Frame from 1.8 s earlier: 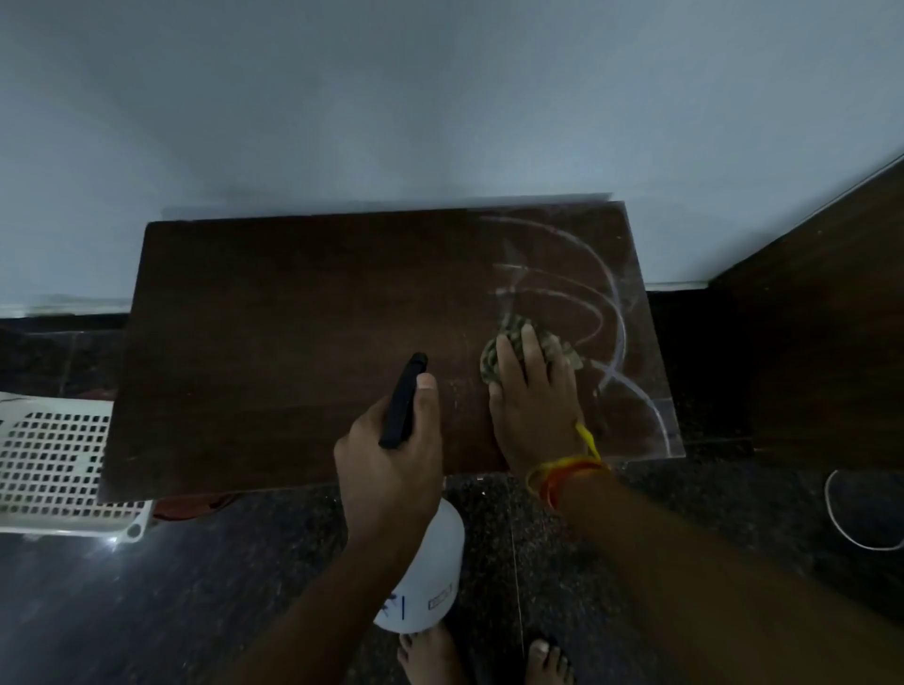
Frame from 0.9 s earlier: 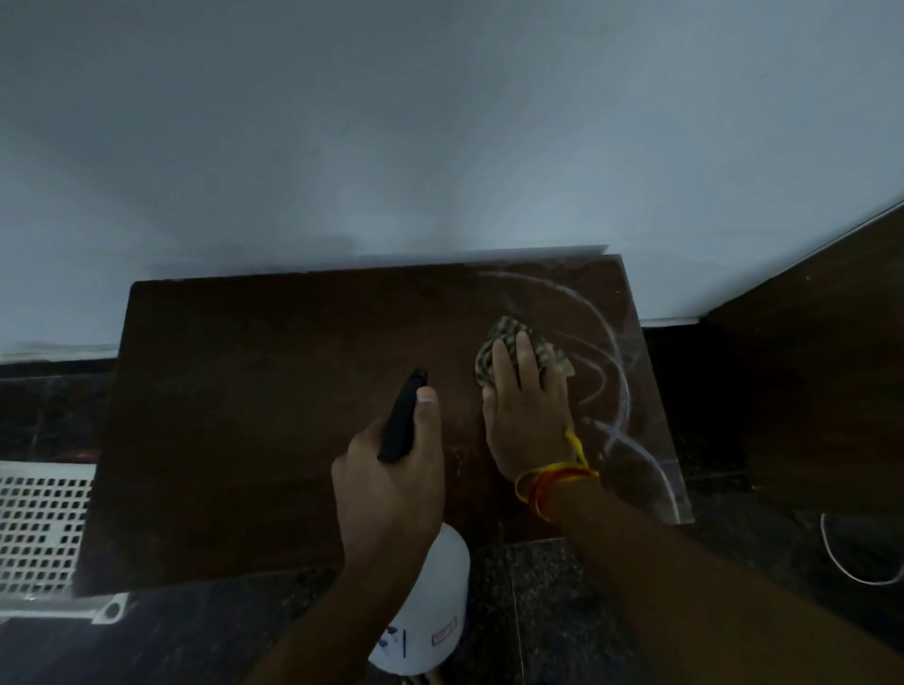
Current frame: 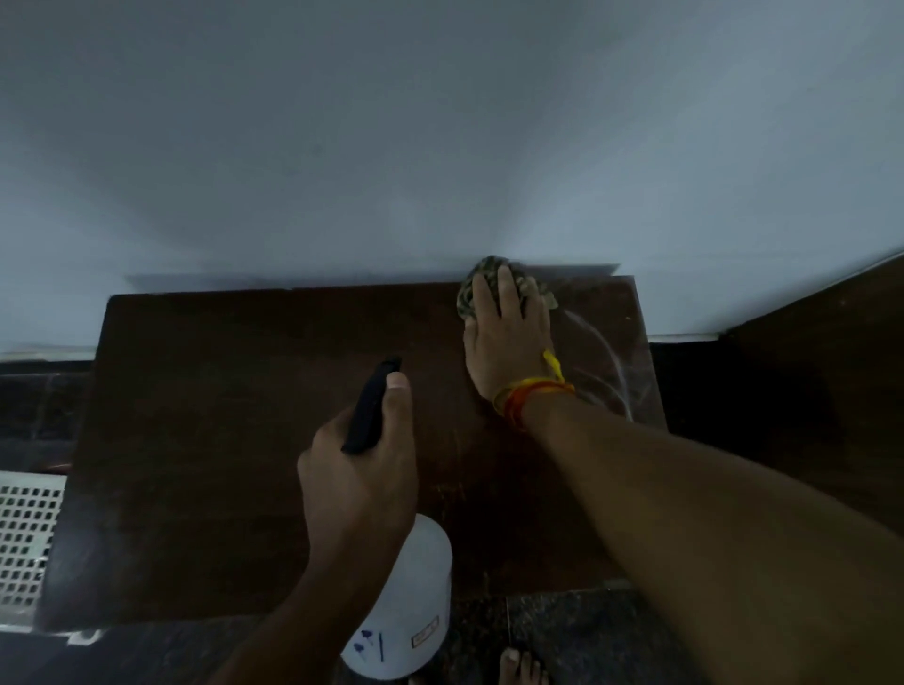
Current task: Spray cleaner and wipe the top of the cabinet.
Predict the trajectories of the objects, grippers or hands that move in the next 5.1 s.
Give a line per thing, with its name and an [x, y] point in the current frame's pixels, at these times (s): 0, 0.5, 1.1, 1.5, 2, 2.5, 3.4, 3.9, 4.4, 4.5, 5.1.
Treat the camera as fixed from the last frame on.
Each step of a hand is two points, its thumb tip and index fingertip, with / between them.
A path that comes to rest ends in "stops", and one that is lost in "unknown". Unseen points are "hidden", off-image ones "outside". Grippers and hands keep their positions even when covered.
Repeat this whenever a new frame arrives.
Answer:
white spray bottle with black nozzle: [410, 583] [431, 592] [448, 637] [484, 641] [522, 650] outside outside outside outside outside outside
green checkered cloth: [503, 292] [531, 293] [583, 297] [604, 291] [620, 322] [631, 358] [632, 418] [622, 416] [611, 403] [597, 423] [641, 529]
left hand: [403, 379]/[413, 412] [432, 393]/[436, 440] [448, 430]/[450, 468] [476, 436]/[474, 479] [521, 432]/[502, 482] [557, 497]/[518, 525] [509, 576]/[510, 622] [495, 619]/[480, 632] outside outside outside
right hand: [472, 322]/[483, 278] [503, 315]/[511, 274] [553, 325]/[567, 286] [579, 314]/[593, 275] [596, 352]/[611, 310] [607, 392]/[619, 346] [598, 450]/[615, 403] [589, 447]/[598, 399] [581, 432]/[590, 386] [562, 453]/[574, 409] [608, 567]/[617, 514]

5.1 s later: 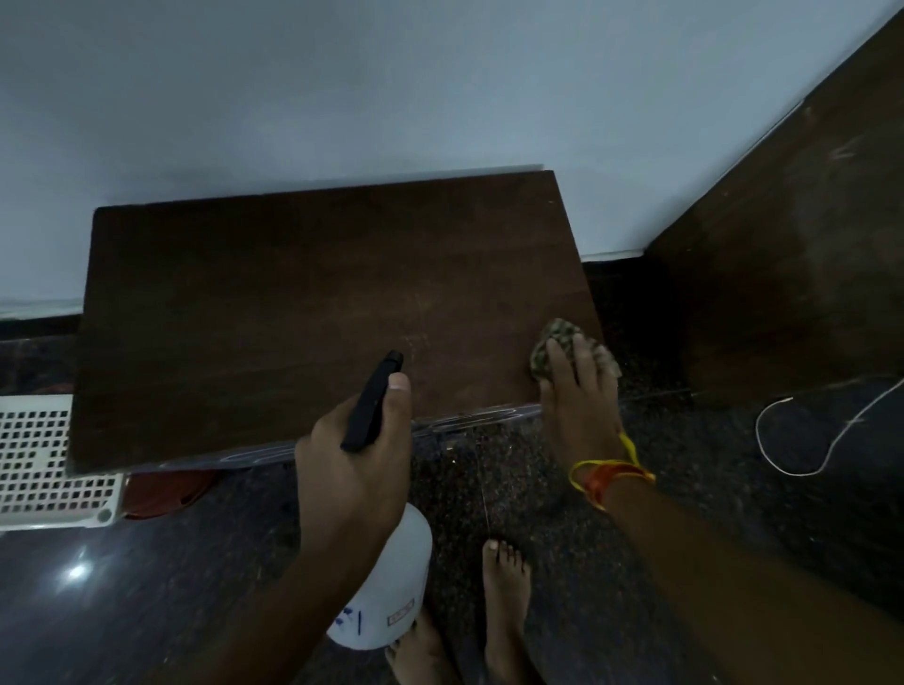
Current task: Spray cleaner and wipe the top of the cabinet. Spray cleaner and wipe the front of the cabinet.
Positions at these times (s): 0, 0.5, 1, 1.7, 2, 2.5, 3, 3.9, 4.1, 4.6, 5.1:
white spray bottle with black nozzle: [393, 566] [463, 526] [513, 420] [480, 478] [405, 647] outside [386, 684] [278, 671] outside outside outside
green checkered cloth: [571, 353] [586, 327] [568, 250] [573, 277] [570, 339] [505, 362] [506, 352] [359, 444] [344, 483] [344, 518] [335, 526]
left hand: [414, 383]/[411, 432] [483, 359]/[472, 407] [515, 286]/[503, 341] [480, 327]/[475, 381] [415, 464]/[416, 497] [346, 567]/[362, 573] [367, 567]/[376, 565] [238, 626]/[266, 601] [204, 636]/[237, 624] [139, 663]/[187, 629] [133, 654]/[184, 622]
right hand: [548, 386]/[553, 349] [563, 356]/[577, 318] [548, 275]/[556, 242] [551, 307]/[561, 272] [542, 370]/[554, 330] [486, 388]/[486, 350] [490, 372]/[491, 337] [368, 462]/[356, 426] [353, 501]/[346, 469] [349, 535]/[346, 503] [341, 544]/[336, 511]

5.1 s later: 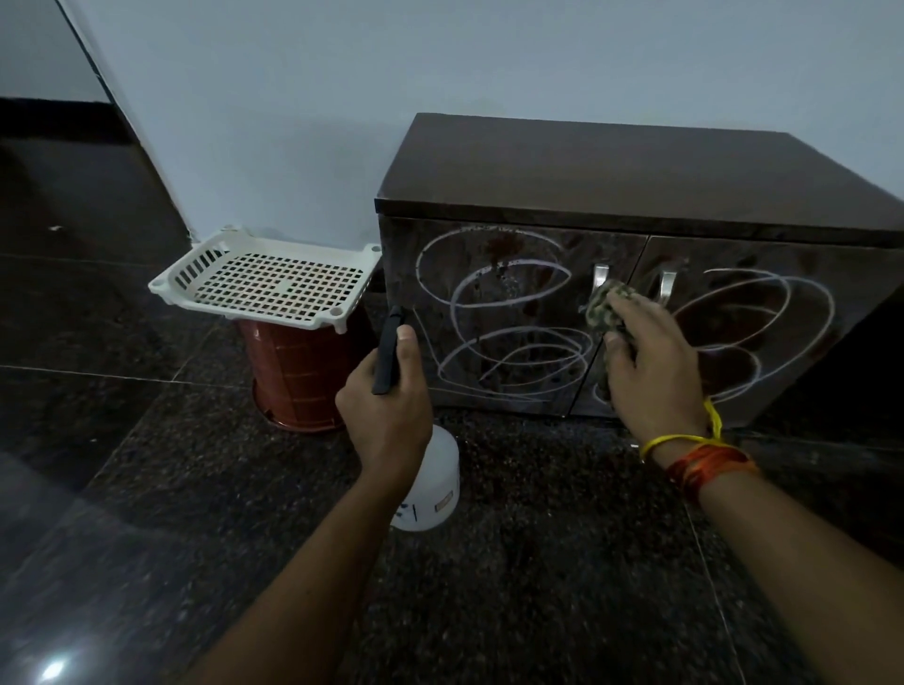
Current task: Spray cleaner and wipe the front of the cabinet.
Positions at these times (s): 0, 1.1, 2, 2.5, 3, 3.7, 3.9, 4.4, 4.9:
white spray bottle with black nozzle: [431, 472] [472, 520] [411, 573] [397, 594] [437, 606] [505, 503] [499, 474] [469, 444] [428, 450]
green checkered cloth: [612, 311] [602, 366] [598, 377] [586, 382] [611, 382] [655, 242] [620, 239] [572, 242] [520, 230]
left hand: [405, 327]/[419, 377] [498, 393]/[486, 446] [447, 445]/[439, 491] [402, 447]/[404, 502] [487, 477]/[471, 525] [527, 391]/[522, 428] [514, 368]/[511, 402] [473, 345]/[477, 379] [426, 350]/[434, 381]
right hand: [615, 334]/[615, 295] [601, 381]/[610, 349] [599, 390]/[609, 359] [588, 392]/[596, 360] [613, 392]/[621, 360] [636, 260]/[662, 222] [589, 261]/[622, 217] [541, 272]/[564, 228] [502, 263]/[498, 218]

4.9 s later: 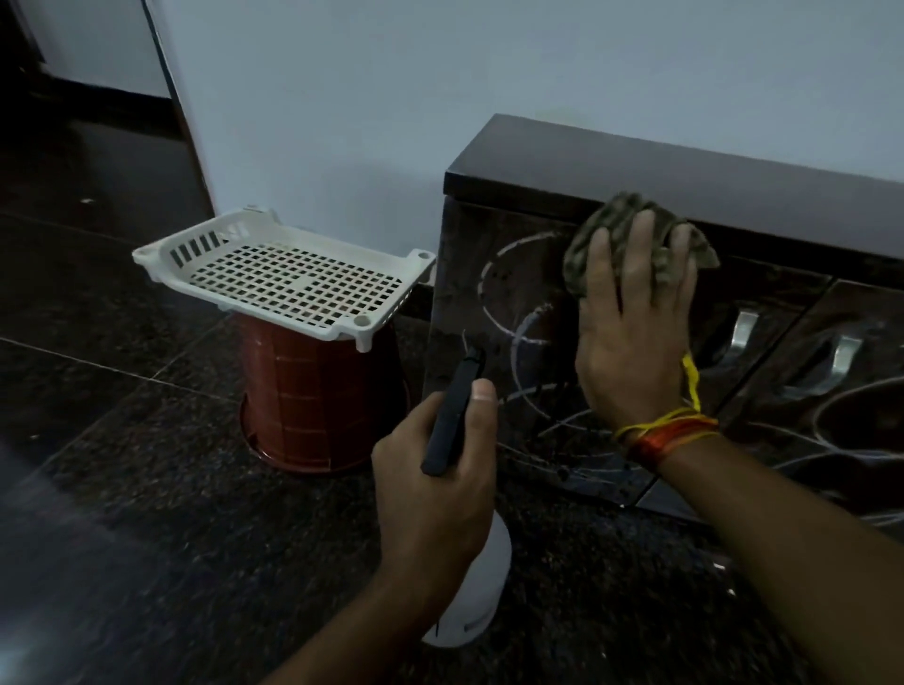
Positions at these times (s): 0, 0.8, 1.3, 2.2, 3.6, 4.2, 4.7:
white spray bottle with black nozzle: [472, 568] [399, 585] [388, 571] [374, 593] [354, 617] [369, 625] [401, 615]
green checkered cloth: [636, 246] [502, 253] [481, 243] [449, 347] [421, 437] [452, 445] [504, 444]
left hand: [495, 395]/[488, 444] [420, 392]/[420, 449] [402, 384]/[404, 428] [388, 409]/[386, 458] [364, 441]/[365, 493] [388, 441]/[387, 489] [419, 438]/[410, 481]
right hand: [595, 290]/[609, 224] [497, 292]/[469, 243] [470, 279]/[446, 228] [460, 378]/[426, 338] [436, 474]/[397, 447] [476, 477]/[433, 452] [528, 461]/[485, 441]

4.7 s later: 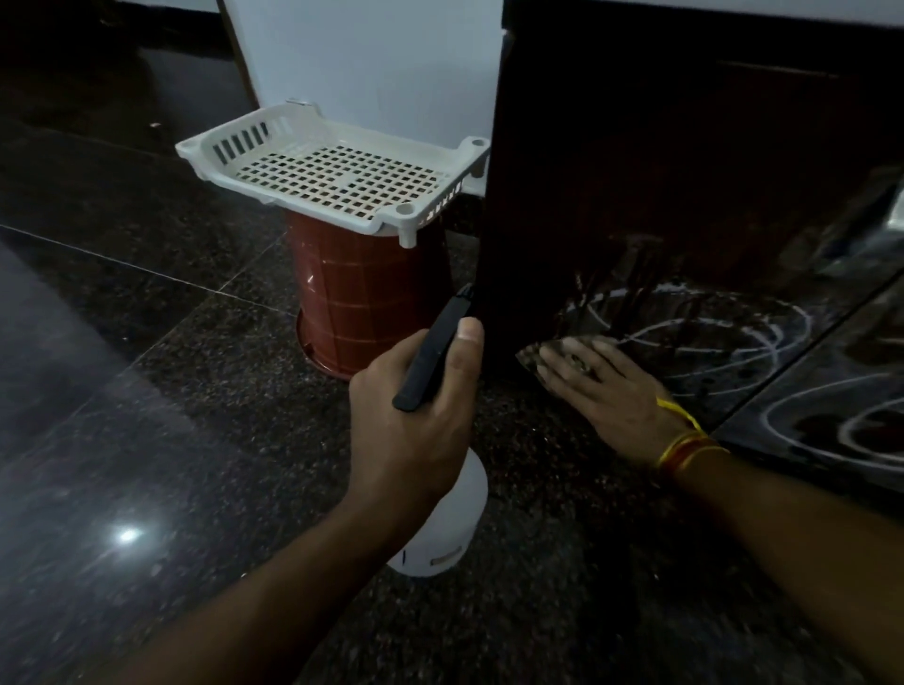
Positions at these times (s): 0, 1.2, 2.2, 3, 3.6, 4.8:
white spray bottle with black nozzle: [446, 504] [504, 490] [589, 491] [659, 416] [693, 415] [738, 439]
green checkered cloth: [565, 360] [666, 229] [722, 262] outside outside outside
left hand: [469, 320]/[459, 377] [529, 328]/[507, 384] [626, 319]/[590, 384] [651, 184]/[661, 267] [692, 181]/[693, 259] [779, 230]/[736, 307]
right hand: [591, 381]/[545, 356] [638, 272]/[635, 207] [665, 301]/[708, 242] [824, 180]/outside [893, 171]/outside outside

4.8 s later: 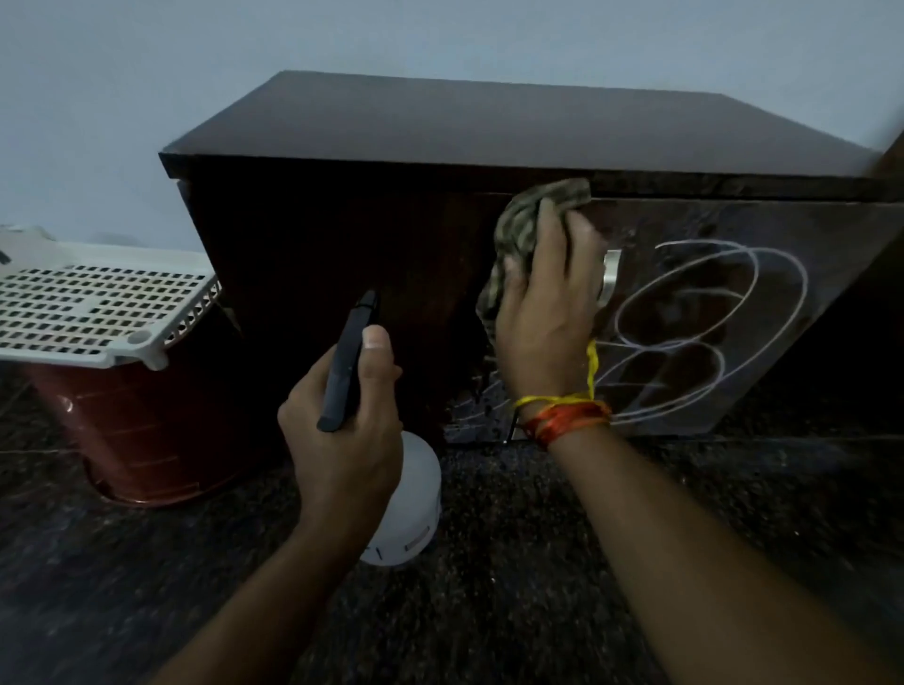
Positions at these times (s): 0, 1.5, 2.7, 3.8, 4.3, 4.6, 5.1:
white spray bottle with black nozzle: [404, 490] [390, 497] [381, 493] [404, 512] [396, 501] [385, 502] [372, 500]
green checkered cloth: [531, 247] [507, 336] [465, 323] [499, 396] [485, 419] [480, 398] [444, 406]
left hand: [377, 334]/[400, 379] [372, 352]/[387, 392] [351, 346]/[376, 386] [393, 365]/[403, 410] [377, 373]/[391, 407] [368, 374]/[376, 410] [351, 375]/[363, 410]
right hand: [518, 256]/[548, 204] [505, 355]/[513, 327] [469, 341]/[481, 293] [494, 411]/[506, 382] [483, 430]/[500, 407] [469, 410]/[489, 386] [432, 417]/[451, 397]

